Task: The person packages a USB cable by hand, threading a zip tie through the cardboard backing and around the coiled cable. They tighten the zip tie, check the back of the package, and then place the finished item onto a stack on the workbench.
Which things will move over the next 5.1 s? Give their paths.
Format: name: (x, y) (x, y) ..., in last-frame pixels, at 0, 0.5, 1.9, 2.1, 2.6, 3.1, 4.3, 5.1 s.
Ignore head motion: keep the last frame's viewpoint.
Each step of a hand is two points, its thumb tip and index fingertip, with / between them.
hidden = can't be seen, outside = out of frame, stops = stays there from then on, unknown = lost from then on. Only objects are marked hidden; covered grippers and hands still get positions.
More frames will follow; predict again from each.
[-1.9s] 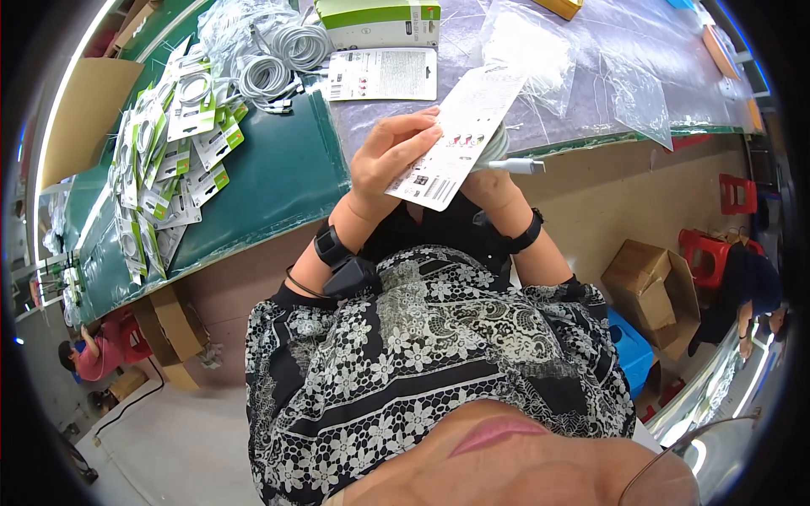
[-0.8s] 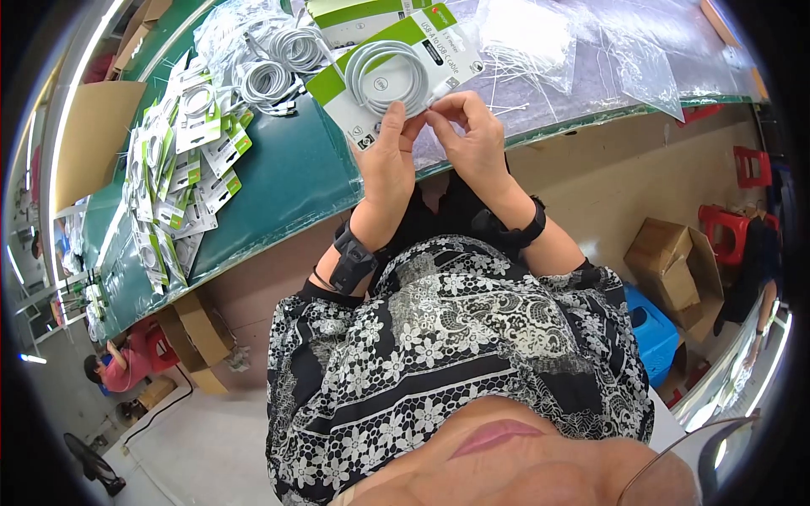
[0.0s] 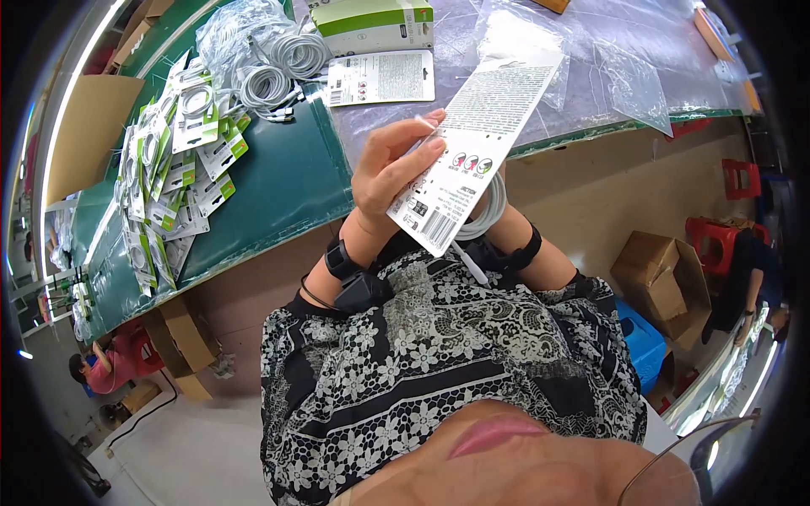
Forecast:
green and white cardboard backing card: (476, 149) (488, 167) (418, 111) (419, 109) (416, 107) (416, 110) (468, 161) (401, 102)
coiled white USB cable: (487, 209) (485, 272) (437, 115) (432, 112) (429, 111) (429, 114) (529, 161) (407, 105)
white zip tie: (428, 123) hidden (452, 115) (444, 131) (440, 134) (438, 134) (427, 146) (427, 141)
left hand: (456, 169)/(446, 140) (459, 176)/(462, 151) (423, 139)/(416, 122) (419, 134)/(412, 116) (415, 133)/(404, 113) (414, 136)/(404, 117) (440, 175)/(441, 160) (393, 132)/(382, 107)
right hand: (441, 139)/(433, 124) (446, 156)/(425, 129) (452, 132)/(452, 124) (451, 135)/(453, 128) (455, 138)/(452, 131) (453, 138)/(450, 131) (440, 162)/(445, 143) (444, 146)/(440, 135)

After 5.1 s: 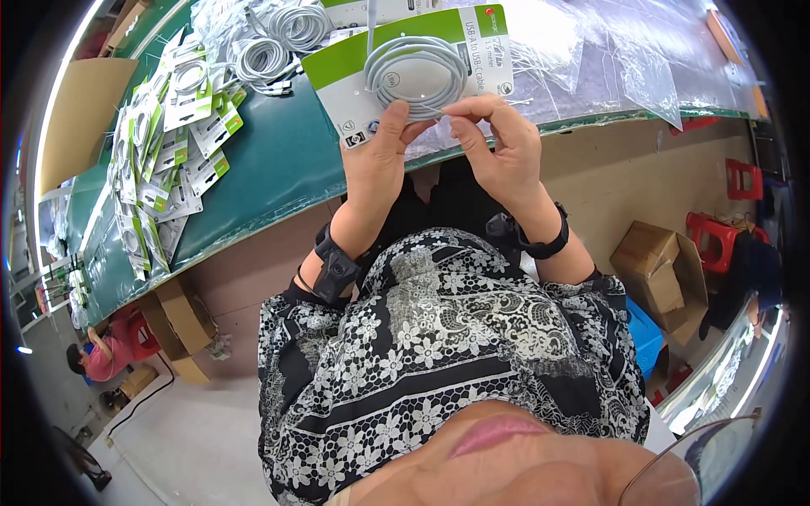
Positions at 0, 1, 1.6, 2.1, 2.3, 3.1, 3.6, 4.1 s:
green and white cardboard backing card: (409, 73) (412, 81) (416, 80) (413, 79) (414, 79) (414, 90) (458, 130) (448, 103)
coiled white USB cable: (415, 77) (422, 86) (418, 87) (415, 86) (415, 86) (434, 95) (440, 103) (445, 112)
white zip tie: (437, 115) (427, 103) (430, 106) (428, 118) (428, 116) hidden hidden (449, 148)
left hand: (400, 105)/(388, 79) (403, 110)/(393, 89) (400, 109)/(386, 86) (396, 107)/(386, 85) (397, 107)/(387, 86) (414, 120)/(403, 109) (433, 139)/(429, 122) (410, 125)/(405, 101)
right hand: (454, 122)/(451, 110) (455, 117)/(448, 101) (456, 116)/(447, 102) (449, 122)/(443, 116) (451, 122)/(444, 113) (450, 115)/(447, 104) (444, 134)/(447, 116) (486, 115)/(488, 90)

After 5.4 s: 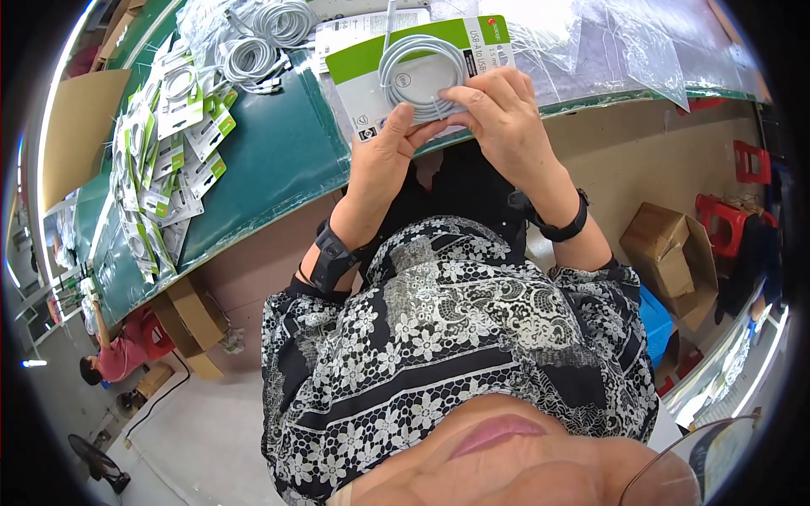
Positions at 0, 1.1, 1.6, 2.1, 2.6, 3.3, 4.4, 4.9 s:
green and white cardboard backing card: (423, 76) (427, 91) (433, 96) (423, 100) (419, 104) (420, 110) (416, 109) (419, 101)
coiled white USB cable: (423, 77) (430, 87) (434, 91) (432, 93) (437, 95) (431, 102) (423, 106) (421, 95)
white zip tie: (437, 109) (428, 125) (438, 140) (430, 128) (439, 131) hidden (432, 138) (429, 131)
left hand: (403, 105)/(407, 81) (418, 118)/(407, 100) (415, 116)/(416, 104) (424, 130)/(429, 113) (434, 134)/(437, 118) (428, 125)/(433, 115) (419, 138)/(411, 113) (420, 125)/(411, 103)
right hand: (459, 113)/(449, 92) (435, 139)/(427, 132) (479, 123)/(476, 114) (465, 116)/(454, 111) (466, 122)/(459, 118) (460, 148)/(462, 136) (443, 145)/(445, 133) (456, 161)/(455, 150)

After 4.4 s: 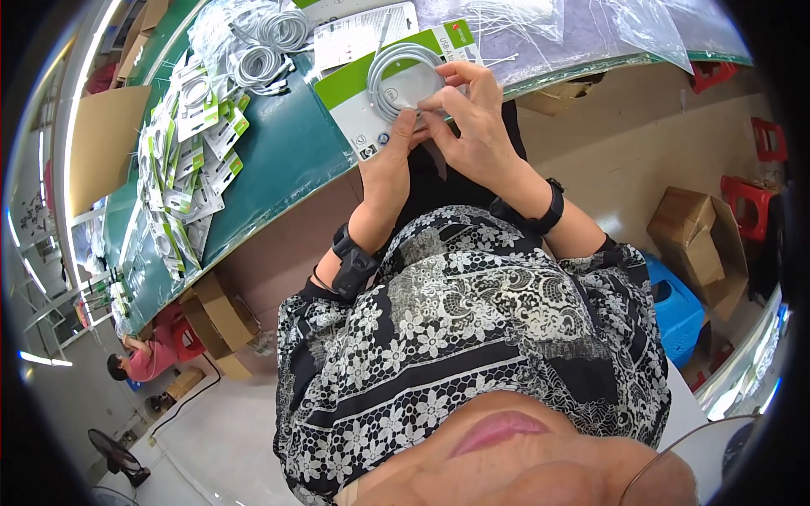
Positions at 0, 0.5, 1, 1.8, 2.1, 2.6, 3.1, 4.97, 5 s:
green and white cardboard backing card: (400, 86) (403, 80) (419, 93) (407, 82) (425, 103) (406, 103) (408, 122) (425, 83) (425, 83)
coiled white USB cable: (406, 82) (405, 73) (427, 83) (404, 79) (420, 107) (400, 110) (399, 116) (432, 84) (432, 84)
white zip tie: (419, 111) (417, 106) (428, 116) (432, 104) (456, 107) (419, 98) hidden (431, 57) (431, 57)
left hand: (406, 112)/(398, 91) (406, 100)/(398, 83) (419, 105)/(412, 96) (413, 131)/(408, 113) (385, 136)/(402, 115) (374, 120)/(404, 101) (388, 128)/(424, 112) (416, 107)/(427, 96) (416, 108)/(429, 99)
right hand: (431, 117)/(428, 104) (451, 135)/(449, 125) (433, 144)/(418, 144) (462, 96)/(442, 93) (470, 65)/(448, 71) (491, 66)/(474, 65) (425, 114)/(415, 102) (450, 113)/(443, 102) (449, 113)/(443, 102)

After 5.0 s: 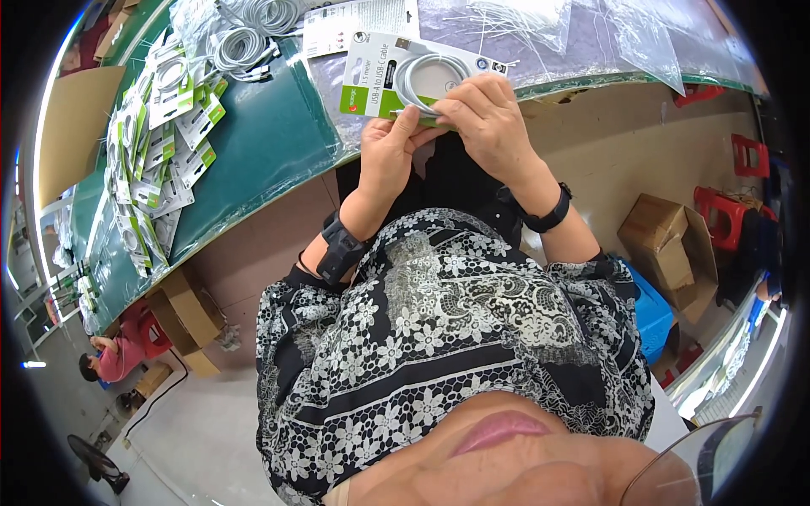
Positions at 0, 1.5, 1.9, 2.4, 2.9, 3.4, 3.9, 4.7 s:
green and white cardboard backing card: (424, 82) (432, 82) (437, 80) (445, 87) (445, 128) (444, 121) (437, 73) (452, 89)
coiled white USB cable: (432, 85) (436, 82) (440, 85) (442, 110) (446, 150) (444, 142) (455, 86) (470, 91)
white zip tie: (434, 56) hidden hidden (459, 78) (472, 121) hidden hidden hidden
left hand: (412, 108)/(426, 100) (417, 120)/(411, 113) (418, 95)/(430, 102) (415, 106)/(417, 129) (412, 138)/(426, 155) (403, 118)/(425, 115) (432, 112)/(435, 108) (448, 116)/(450, 110)
right hand: (447, 116)/(442, 105) (453, 102)/(449, 93) (459, 106)/(455, 93) (453, 146)/(455, 136) (465, 179)/(472, 169) (466, 167)/(472, 154) (474, 122)/(475, 105) (477, 121)/(500, 72)

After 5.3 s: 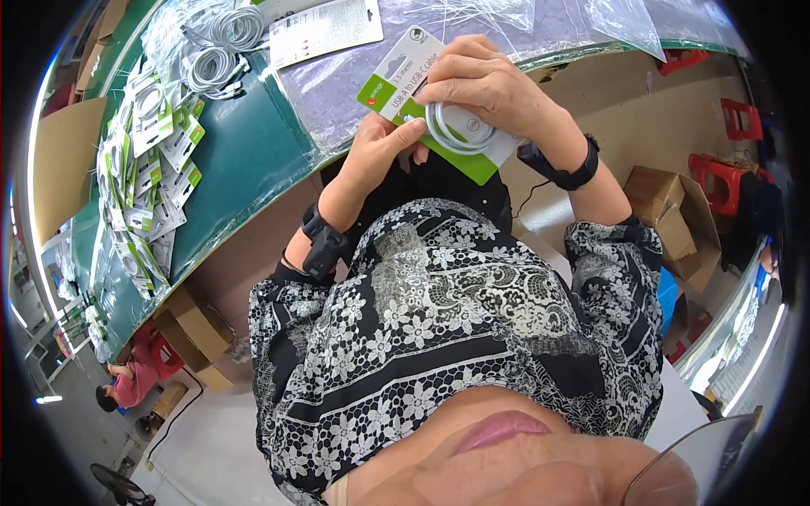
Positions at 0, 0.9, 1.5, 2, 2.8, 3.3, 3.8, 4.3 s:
green and white cardboard backing card: (439, 108) (422, 87) (428, 110) (377, 104) (321, 73) (329, 71) (334, 50) (324, 42)
coiled white USB cable: (459, 121) (443, 84) (445, 112) (389, 97) (341, 65) (354, 56) (350, 36) (338, 26)
white zip tie: hidden hidden hidden hidden (324, 42) (333, 38) (337, 18) (325, 9)
white zip tie: hidden hidden hidden hidden (436, 29) (468, 107) (477, 84) (396, 18)
left hand: (416, 117)/(425, 120) (410, 101)/(425, 102) (417, 117)/(422, 120) (358, 114)/(362, 103) (313, 97)/(321, 82) (336, 88)/(339, 80) (330, 62)/(328, 54) (317, 55)/(324, 45)
right hand: (452, 105)/(427, 90) (445, 114)/(441, 95) (448, 135)/(431, 117) (432, 99)/(419, 83) (428, 21)/(435, 12) (372, 43)/(392, 27) (398, 13)/outside (388, 20)/(371, 2)

